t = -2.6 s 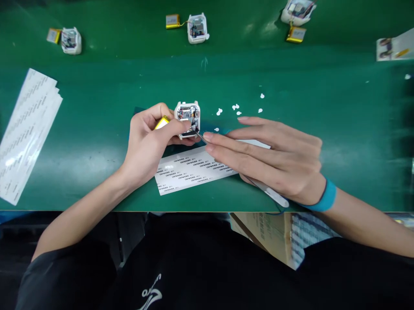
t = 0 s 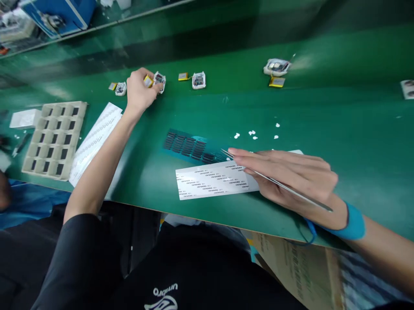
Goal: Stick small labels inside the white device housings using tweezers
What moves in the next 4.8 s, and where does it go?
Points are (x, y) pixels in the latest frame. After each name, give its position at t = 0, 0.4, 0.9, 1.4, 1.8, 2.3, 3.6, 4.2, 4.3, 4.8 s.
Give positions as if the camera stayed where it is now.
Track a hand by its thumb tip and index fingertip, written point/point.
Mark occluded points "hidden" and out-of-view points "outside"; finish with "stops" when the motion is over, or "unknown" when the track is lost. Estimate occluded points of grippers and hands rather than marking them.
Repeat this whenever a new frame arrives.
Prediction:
metal tweezers: (275, 181) (272, 183) (276, 191) (298, 177) (250, 172) (244, 171) (254, 177) (244, 188) (238, 190) (260, 170)
white device housing with yellow battery: (158, 83) (154, 91) stops
white device housing with yellow battery: (121, 89) (121, 88) (134, 106) (149, 126) stops
white device housing with yellow battery: (199, 81) (199, 81) (199, 81) (205, 105) (232, 154) (228, 158) (226, 160) (226, 163) (227, 165) (229, 168)
left hand: (163, 89)/(153, 81) (132, 84)/(118, 86) (180, 93)/(173, 83) (210, 98)/(195, 95) (236, 155)/(241, 143) (234, 159)/(238, 152) (229, 164)/(232, 154) (236, 167)/(225, 158) (238, 170)/(226, 161) (238, 165)/(219, 165)
right hand: (246, 168)/(232, 159) (250, 168)/(232, 165) (246, 172)/(230, 168) (267, 161)/(247, 158) (237, 155)/(233, 150) (236, 160)/(230, 158) (251, 158)/(231, 152) (250, 166)/(230, 159) (246, 171)/(226, 161) (239, 162)/(230, 165)

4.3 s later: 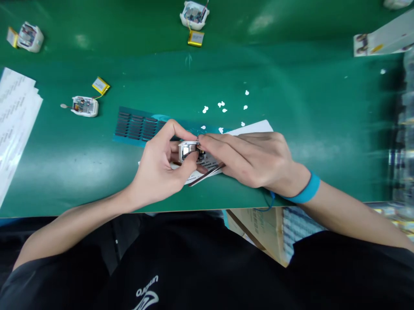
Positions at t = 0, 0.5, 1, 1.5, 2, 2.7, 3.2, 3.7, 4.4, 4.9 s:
metal tweezers: (208, 174) (229, 151) (248, 129) (254, 102) (249, 101) (252, 97) (263, 102) (252, 106) (253, 106) (294, 107)
white device housing with yellow battery: (191, 152) (192, 157) (201, 161) (197, 159) (199, 157) (199, 156) (210, 158) (210, 160) (210, 160) (189, 135)
left hand: (206, 153)/(191, 144) (205, 148)/(185, 150) (210, 157)/(205, 153) (202, 155)/(210, 156) (200, 154)/(210, 152) (200, 153)/(207, 151) (210, 172)/(228, 153) (213, 176)/(227, 155) (215, 176)/(226, 153) (193, 136)/(200, 120)
right hand: (215, 152)/(194, 143) (206, 144)/(197, 149) (222, 132)/(214, 150) (226, 102)/(223, 137) (216, 128)/(227, 139) (225, 112)/(226, 131) (231, 114)/(227, 139) (221, 115)/(225, 141) (217, 121)/(222, 143) (252, 106)/(229, 136)

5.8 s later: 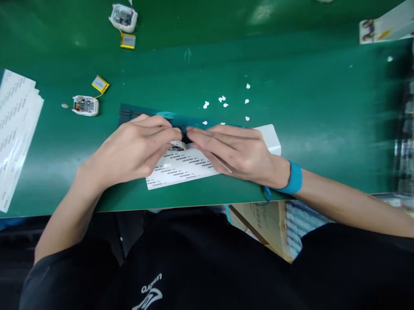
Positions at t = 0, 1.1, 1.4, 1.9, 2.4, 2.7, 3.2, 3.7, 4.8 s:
metal tweezers: (219, 159) (226, 174) (228, 174) (222, 178) (226, 172) (229, 168) (233, 169) (221, 154) (223, 157)
white device housing with yellow battery: (176, 145) (164, 120) (166, 122) (168, 125) (168, 118) (162, 113) outside hidden (22, 33)
white device housing with yellow battery: (124, 18) (124, 18) (124, 18) (124, 18) (124, 18) (124, 18) (124, 18) (68, 18) (191, 143)
left hand: (169, 147)/(182, 146) (168, 122)/(154, 131) (172, 124)/(157, 133) (173, 127)/(159, 137) (184, 116)/(162, 127) (183, 110)/(156, 124) outside (99, 48)/(74, 22) (198, 142)/(207, 129)
right hand: (197, 143)/(183, 137) (204, 157)/(185, 162) (205, 159)/(183, 162) (201, 164)/(184, 169) (202, 157)/(186, 149) (212, 157)/(188, 158) (210, 153)/(193, 153) (208, 145)/(193, 138) (213, 137)/(202, 136)

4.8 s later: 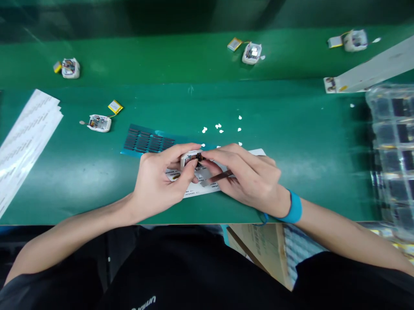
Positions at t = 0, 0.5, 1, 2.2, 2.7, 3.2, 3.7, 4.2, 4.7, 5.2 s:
metal tweezers: (219, 177) (222, 177) (223, 178) (204, 184) (218, 199) (218, 162) (255, 145) (238, 133) (236, 134) (256, 128)
white device housing with yellow battery: (191, 162) (189, 165) (188, 170) (189, 172) (190, 174) (192, 179) (196, 176) (198, 176) (198, 179) (195, 171)
left hand: (197, 163)/(206, 151) (195, 161)/(201, 158) (197, 165)/(201, 166) (191, 170)/(190, 171) (196, 169)/(187, 173) (198, 177)/(191, 179) (201, 175)/(207, 176) (199, 177)/(206, 174) (199, 176)/(207, 173) (204, 172)/(212, 164)
right hand: (210, 159)/(201, 158) (211, 159)/(200, 162) (213, 157)/(200, 161) (216, 163)/(206, 170) (211, 173)/(194, 168) (196, 172)/(202, 173) (238, 136)/(220, 159) (223, 120)/(217, 152) (215, 129)/(223, 151) (244, 118)/(238, 138)

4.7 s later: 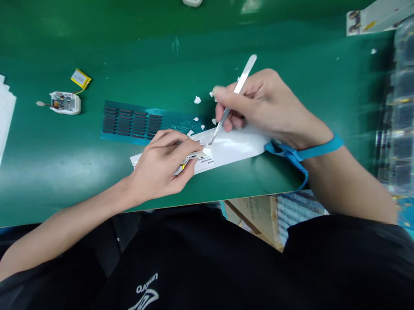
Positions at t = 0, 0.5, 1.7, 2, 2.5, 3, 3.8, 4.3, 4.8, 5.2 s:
metal tweezers: (234, 98) (263, 78) (239, 96) (238, 97) (301, 75) (220, 144) (209, 161) (238, 150) (216, 169) (215, 174)
white device housing with yellow battery: (192, 158) (187, 150) (200, 154) (199, 155) (185, 143) (149, 143) (157, 149) hidden (136, 102) (150, 119)
small white label: (211, 143) (203, 138) (193, 154) (192, 155) hidden hidden hidden hidden hidden hidden
small black adhesive strip: hidden hidden hidden hidden hidden hidden hidden (176, 99) (163, 128) (161, 133)
left hand: (192, 155)/(201, 151) (197, 149)/(206, 140) (205, 165)/(221, 146) (202, 164)/(218, 153) (183, 141)/(198, 125) (153, 143)/(166, 141) (152, 143)/(169, 144) (87, 61)/(100, 62) (150, 109)/(137, 109) (162, 123)/(141, 127)
right hand: (207, 95)/(218, 123) (247, 61)/(237, 100) (210, 100)/(216, 127) (209, 104)/(216, 131) (297, 45)/(249, 87) (191, 146)/(179, 143) (194, 146)/(181, 141) (217, 133)/(197, 124) (195, 155)/(178, 157) (194, 161)/(177, 165)

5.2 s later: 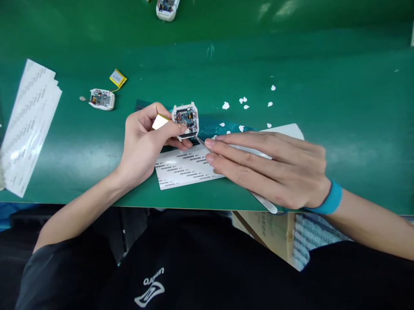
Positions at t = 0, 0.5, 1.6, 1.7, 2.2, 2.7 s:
metal tweezers: (241, 183) hidden (249, 169) (243, 164) (281, 171) (254, 148)
white device housing with yellow battery: (186, 121) (191, 116) outside (83, 5) (78, 13) (78, 13)
white device housing with yellow battery: (168, 9) (168, 9) (168, 9) (168, 9) outside (210, 135)
left hand: (191, 125)/(170, 127) (199, 120)/(185, 112) outside/(78, 13) outside/(88, 7) outside/(131, 8) (229, 131)/(218, 122)

